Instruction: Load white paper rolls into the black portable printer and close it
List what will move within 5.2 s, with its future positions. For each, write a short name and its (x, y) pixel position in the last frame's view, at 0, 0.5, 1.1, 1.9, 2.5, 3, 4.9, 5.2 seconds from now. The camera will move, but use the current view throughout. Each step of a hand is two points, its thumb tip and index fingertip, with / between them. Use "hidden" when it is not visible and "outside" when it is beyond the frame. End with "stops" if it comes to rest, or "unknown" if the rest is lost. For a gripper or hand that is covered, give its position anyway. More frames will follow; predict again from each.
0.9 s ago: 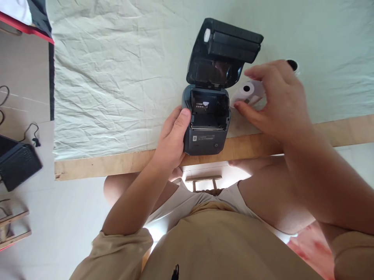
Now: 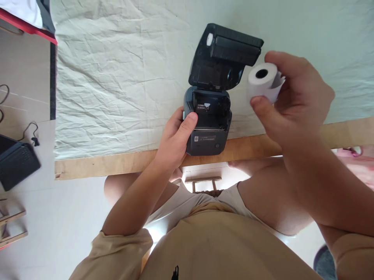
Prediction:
white paper roll with narrow core: (263, 84) (211, 108) (208, 121) (210, 123) (212, 142) (211, 142) (301, 68) (266, 91)
left hand: (198, 104)/(202, 115) (197, 107)/(203, 112) (203, 111)/(200, 116) (216, 130)/(194, 107) (214, 132)/(198, 106) (205, 113)/(203, 109) (191, 106)/(201, 114) (191, 104)/(201, 113)
right hand: (250, 101)/(252, 68) (215, 108)/(209, 111) (205, 150)/(206, 140) (231, 142)/(217, 133) (243, 106)/(240, 84) (211, 127)/(208, 92) (294, 56)/(256, 71) (237, 93)/(248, 93)

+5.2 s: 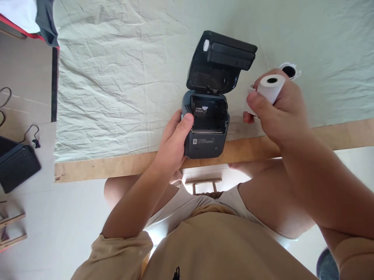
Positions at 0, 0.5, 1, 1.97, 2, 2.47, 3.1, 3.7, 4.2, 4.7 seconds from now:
white paper roll with narrow core: (265, 93) (243, 101) stops
white paper roll with wide black core: (286, 74) (286, 74) (279, 81) (274, 83) (274, 83) (277, 83) (271, 83) (274, 85) (218, 113) (211, 120)
right hand: (236, 96)/(248, 96) (231, 111)/(240, 89) (263, 92)/(268, 67) (250, 100)/(264, 75) (250, 100)/(263, 75) (261, 95)/(264, 81) (261, 97)/(260, 72) (260, 97)/(263, 71) (208, 120)/(207, 112) (220, 116)/(202, 115)

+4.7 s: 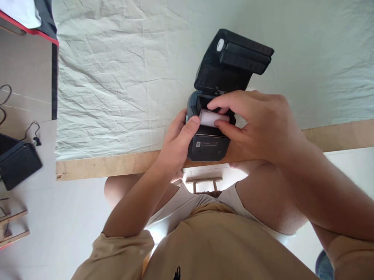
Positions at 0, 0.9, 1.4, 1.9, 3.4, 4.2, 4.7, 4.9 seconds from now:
white paper roll with wide black core: (214, 119) (211, 121) (211, 125) (213, 144) (211, 143) (214, 124) (332, 62) (321, 69)
left hand: (196, 109)/(206, 113) (197, 108)/(200, 116) (214, 125)/(199, 114) (216, 128)/(202, 117) (177, 99)/(194, 116) (201, 110)/(207, 115) stops
right hand: (223, 115)/(205, 114) (219, 132)/(208, 142) (222, 153)/(217, 158) (252, 108)/(247, 117) (213, 132)/(239, 132) (220, 119)/(220, 120) (319, 42)/(301, 52) (275, 71)/(296, 74)

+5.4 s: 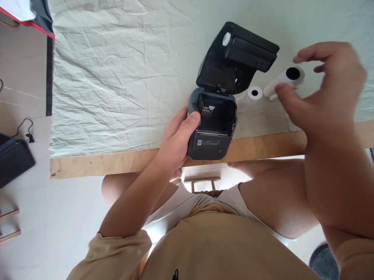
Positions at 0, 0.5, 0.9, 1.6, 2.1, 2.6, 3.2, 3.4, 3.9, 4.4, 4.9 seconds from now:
white paper roll with narrow core: (249, 98) (249, 104) (267, 91) (217, 108) (215, 124) (215, 127) (217, 145) (214, 145) (214, 145) (214, 145) (216, 124)
left hand: (200, 108)/(208, 114) (199, 104)/(207, 114) (202, 106)/(207, 115) (201, 106)/(207, 112) (201, 107)/(201, 110) (216, 133)/(200, 107) (218, 132)/(202, 106) (207, 111)/(205, 108) (188, 101)/(198, 112) (189, 100)/(197, 110) (203, 106)/(211, 111)
right hand: (267, 94)/(285, 61) (241, 115)/(236, 94) (250, 103)/(264, 71) (233, 109)/(222, 115) (223, 136)/(222, 147) (251, 116)/(261, 94) (223, 123)/(216, 93) (220, 126)/(215, 94) (226, 124)/(221, 92) (220, 131)/(230, 97) (227, 110)/(227, 114)

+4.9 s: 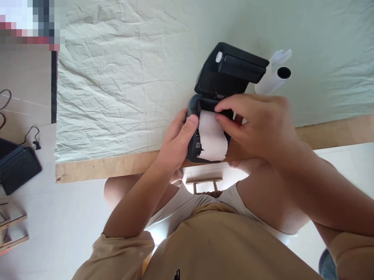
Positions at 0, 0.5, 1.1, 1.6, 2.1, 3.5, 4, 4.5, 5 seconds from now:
white paper roll with narrow core: (212, 124) (285, 80) (260, 98) (247, 100) stops
white paper roll with wide black core: (273, 79) (273, 79) (273, 79) (273, 79) (273, 80) hidden (210, 122) (209, 124) (211, 129)
left hand: (197, 108)/(206, 112) (193, 107)/(200, 115) (194, 107)/(198, 117) (194, 109)/(201, 113) (195, 108)/(201, 112) (193, 107)/(202, 111) (194, 107)/(203, 113) (204, 122)/(198, 106) (216, 133)/(197, 101)
right hand: (221, 111)/(222, 115) (265, 87)/(259, 82) (234, 103)/(247, 97) (277, 81)/(297, 56) (263, 97)/(264, 73) unknown

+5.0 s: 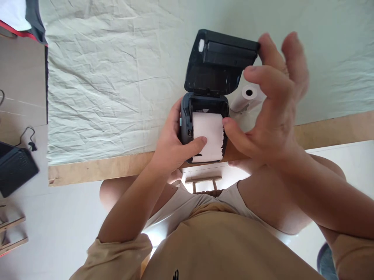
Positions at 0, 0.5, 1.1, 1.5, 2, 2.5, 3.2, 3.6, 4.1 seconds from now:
black portable printer: (205, 126) (205, 125) (205, 127) (204, 126) (200, 123) (199, 121) (207, 122) (206, 125) (206, 126)
white paper roll with wide black core: (207, 128) (209, 147) (209, 147) (209, 147) (209, 147) (209, 147) (209, 147) (207, 121) (362, 41)
left hand: (213, 133)/(193, 99) (207, 127)/(194, 106) (202, 121)/(199, 109) (199, 118)/(199, 107) (171, 99)/(189, 113) (172, 98)/(186, 118) (183, 104)/(191, 122) (182, 100)/(191, 119) (184, 104)/(194, 120)
right hand: (232, 115)/(236, 77) (211, 128)/(241, 139) (212, 127)/(239, 135) (209, 129)/(237, 133) (212, 120)/(235, 132) (212, 127)/(240, 137) (248, 102)/(248, 138) (216, 113)/(223, 124) outside/(302, 80)

